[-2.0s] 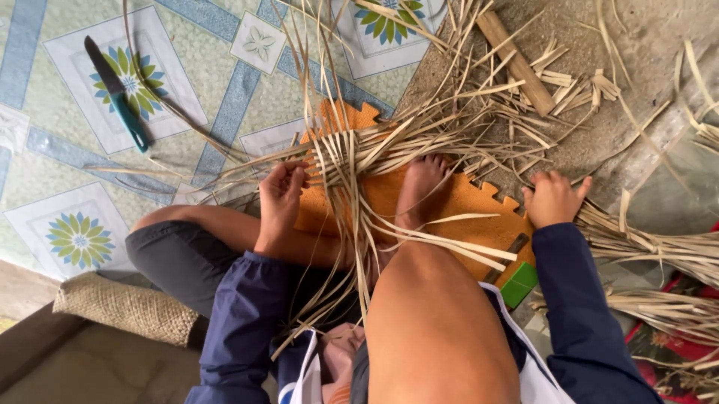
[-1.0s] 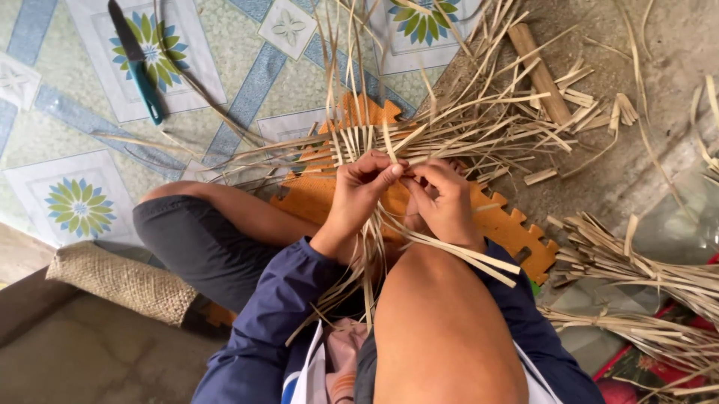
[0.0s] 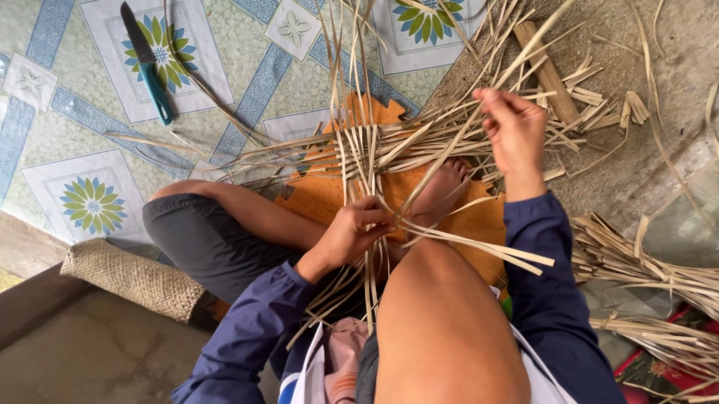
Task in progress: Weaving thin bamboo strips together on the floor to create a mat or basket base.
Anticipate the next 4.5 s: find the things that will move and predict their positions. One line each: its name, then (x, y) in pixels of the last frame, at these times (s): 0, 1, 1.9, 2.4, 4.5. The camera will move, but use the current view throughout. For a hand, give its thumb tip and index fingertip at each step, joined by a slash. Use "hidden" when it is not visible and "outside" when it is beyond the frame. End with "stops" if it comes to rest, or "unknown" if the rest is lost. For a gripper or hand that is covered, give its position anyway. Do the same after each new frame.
thin bamboo strip: (466, 123) (448, 108) (432, 126) (406, 135) (501, 140)
left hand: (393, 228)/(392, 227) (402, 150)/(398, 122) (359, 153)/(367, 159) (393, 150)/(410, 162) (332, 173)/(332, 164)
right hand: (491, 93)/(489, 90) (424, 114)/(428, 106) (484, 101)/(481, 95) (413, 129)/(415, 116) (688, 89)/(699, 68)

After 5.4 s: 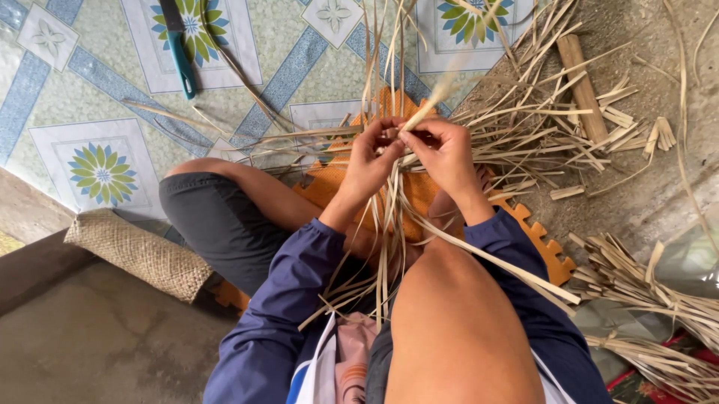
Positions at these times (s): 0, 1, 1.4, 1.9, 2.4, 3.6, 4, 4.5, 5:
thin bamboo strip: (425, 110) (455, 115) (500, 114) (480, 113) (479, 112) (481, 109) (481, 111) (482, 112) hidden
left hand: (404, 141)/(404, 122) (394, 118)/(388, 128) (378, 114)/(376, 113) (378, 118)/(376, 120) (374, 118)/(377, 119) (391, 106)/(391, 101) (385, 115)/(390, 116) (386, 118)/(389, 117) (385, 143)/(389, 134)
right hand: (401, 135)/(403, 132) (421, 118)/(415, 143) (604, 120)/(682, 131) (403, 125)/(393, 122) (396, 135)/(394, 119) (396, 124)/(394, 122) (395, 124)/(396, 123) (398, 120)/(398, 119) (399, 121)/(400, 117)

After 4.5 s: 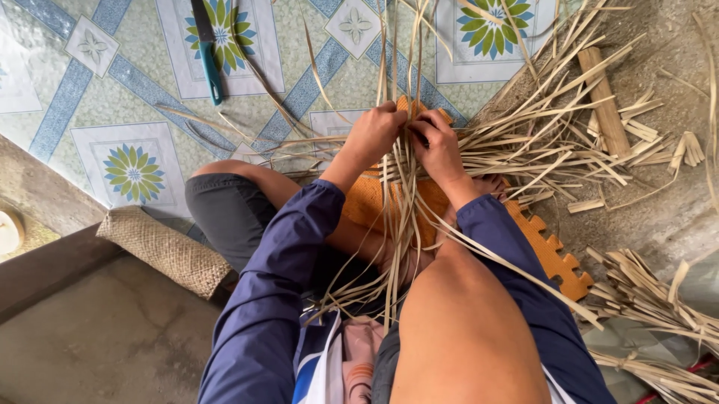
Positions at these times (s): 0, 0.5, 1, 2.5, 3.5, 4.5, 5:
partly woven bamboo mat: (399, 160) (407, 163) (409, 166) (392, 161) (394, 169) (392, 168) (385, 168)
left hand: (398, 126)/(401, 125) (396, 151)/(400, 142) (397, 163)/(407, 138) (386, 129)/(382, 119) (388, 140)/(381, 139) (390, 140)/(381, 138) (385, 84)/(381, 98)
right hand: (409, 128)/(409, 127) (411, 129)/(412, 126) (407, 129)/(415, 127) (395, 139)/(392, 132) (395, 141)/(396, 139) (398, 146)/(397, 133) (387, 150)/(401, 146)

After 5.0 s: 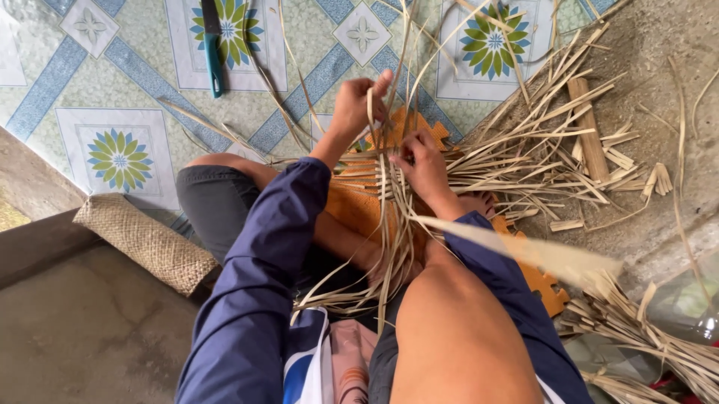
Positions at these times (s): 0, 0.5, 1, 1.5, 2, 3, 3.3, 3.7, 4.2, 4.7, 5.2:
partly woven bamboo mat: (389, 174) (393, 179) (391, 177) (394, 177) (394, 179) (393, 179) (392, 180) (394, 181) (394, 179) (395, 177) (407, 180)
left hand: (396, 93)/(391, 106) (398, 145)/(389, 132) (382, 149)/(375, 142) (383, 149)/(381, 146) (386, 151)/(385, 154) (380, 154)/(381, 147) (379, 155)/(383, 150) (377, 156)/(386, 154) (381, 153)/(382, 141) (348, 55)/(353, 66) (408, 166)/(410, 156)
right hand: (391, 157)/(405, 154) (391, 160)/(401, 148) (396, 168)/(395, 142) (399, 150)/(394, 145) (397, 152)/(398, 148) (388, 162)/(395, 158) (388, 156)/(395, 155) (393, 150)/(397, 152) (387, 164)/(398, 158) (374, 181)/(397, 166) (421, 155)/(423, 149)

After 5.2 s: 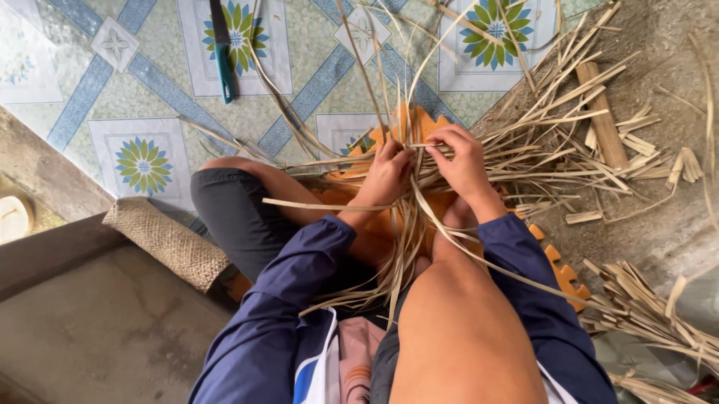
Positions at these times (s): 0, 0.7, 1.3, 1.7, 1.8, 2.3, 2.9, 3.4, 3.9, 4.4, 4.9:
left hand: (412, 161)/(413, 151) (410, 152)/(415, 139) (417, 143)/(414, 144) (410, 142)/(403, 140) (410, 142)/(405, 139) (407, 146)/(403, 145) (411, 160)/(412, 159) (413, 147)/(412, 147) (418, 144)/(415, 144) (417, 147)/(414, 138) (415, 144)/(412, 146)
right hand: (425, 150)/(426, 143) (408, 110)/(412, 95) (422, 153)/(422, 143) (419, 153)/(416, 143) (420, 148)/(415, 142) (422, 142)/(417, 139) (417, 140)/(421, 114) (409, 119)/(417, 102) (425, 151)/(427, 137) (427, 139)/(427, 132) (426, 138)/(426, 133)

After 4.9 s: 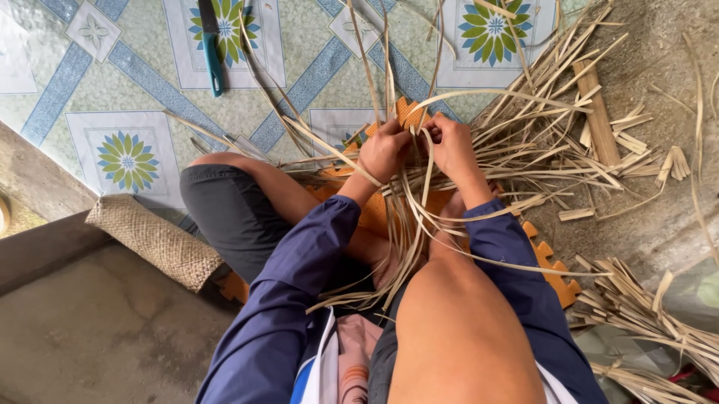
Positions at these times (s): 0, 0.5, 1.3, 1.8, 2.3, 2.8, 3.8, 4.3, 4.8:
partly woven bamboo mat: (409, 175) (408, 174) (397, 172) (395, 167) (399, 159) stops
thin bamboo strip: hidden hidden (485, 4) (485, 4) (485, 4) outside (502, 68) (488, 123) (458, 155)
left hand: (409, 142)/(406, 144) (406, 149)/(403, 145) (417, 103)/(417, 115) unknown
right hand: (420, 136)/(420, 131) (417, 151)/(419, 139) (381, 203)/(372, 181) (381, 195)/(372, 176) (462, 45)/(458, 35) (551, 4)/(551, 2) unknown

